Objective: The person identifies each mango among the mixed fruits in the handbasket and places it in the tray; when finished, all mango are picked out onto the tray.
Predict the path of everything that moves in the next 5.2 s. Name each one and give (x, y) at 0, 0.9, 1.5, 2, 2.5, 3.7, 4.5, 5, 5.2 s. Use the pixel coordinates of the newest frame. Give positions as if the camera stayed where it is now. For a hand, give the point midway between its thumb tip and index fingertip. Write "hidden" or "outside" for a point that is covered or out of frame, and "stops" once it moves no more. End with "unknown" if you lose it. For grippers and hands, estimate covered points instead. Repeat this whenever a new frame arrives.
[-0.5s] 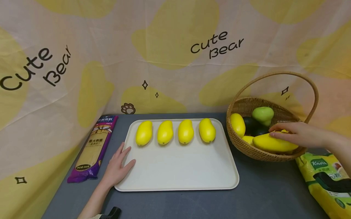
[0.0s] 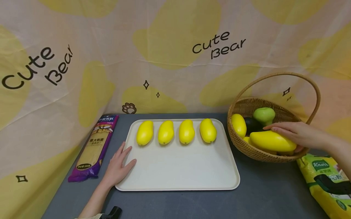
yellow mango: (272, 142) (264, 131) (200, 145) (163, 160) (143, 165) (135, 171) stops
right hand: (268, 128) (262, 129) (202, 139) (164, 154) (143, 158) (132, 162) (135, 160) (139, 155) (144, 154)

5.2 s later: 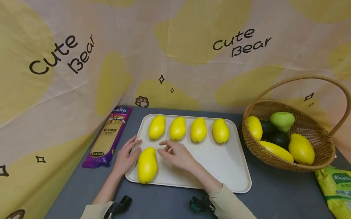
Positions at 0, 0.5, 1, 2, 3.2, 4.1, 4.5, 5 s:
yellow mango: (254, 128) (254, 128) (254, 128) (254, 128) (264, 121) (252, 133) (231, 142) (207, 154)
right hand: (156, 149) (184, 147) (232, 130) (248, 121) (262, 117) (252, 129) (229, 139) (204, 151)

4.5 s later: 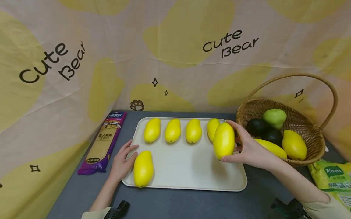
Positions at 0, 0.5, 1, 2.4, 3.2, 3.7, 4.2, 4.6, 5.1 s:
yellow mango: (224, 141) (201, 154) (184, 162) (171, 170) (167, 170) stops
right hand: (222, 138) (199, 151) (181, 159) (167, 167) stops

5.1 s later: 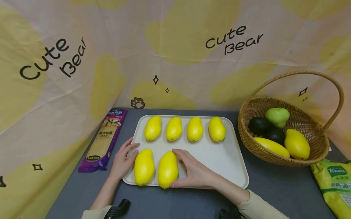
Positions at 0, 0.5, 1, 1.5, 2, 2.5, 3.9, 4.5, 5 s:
yellow mango: (272, 148) (272, 148) (272, 148) (272, 148) (272, 148) (272, 148) (269, 142) (268, 125) (234, 142)
right hand: (169, 167) (170, 166) (170, 166) (181, 161) (209, 151) (248, 136) (262, 140) (263, 124) (229, 142)

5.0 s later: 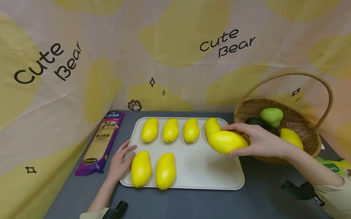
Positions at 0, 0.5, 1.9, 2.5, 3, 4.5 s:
yellow mango: (228, 142) (203, 166) (194, 170) (194, 171) hidden (195, 170)
right hand: (224, 142) (200, 166) (187, 167) (188, 168) unknown

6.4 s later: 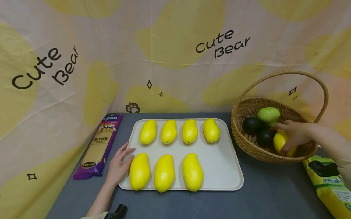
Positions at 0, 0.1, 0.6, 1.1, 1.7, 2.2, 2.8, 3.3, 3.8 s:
yellow mango: (284, 142) (281, 141) (270, 131) (254, 124) (228, 150) (220, 165) (218, 167) (224, 169) (222, 171)
right hand: (274, 140) (273, 140) (265, 133) (250, 125) (227, 150) (219, 161) (217, 166) (219, 166) (216, 167)

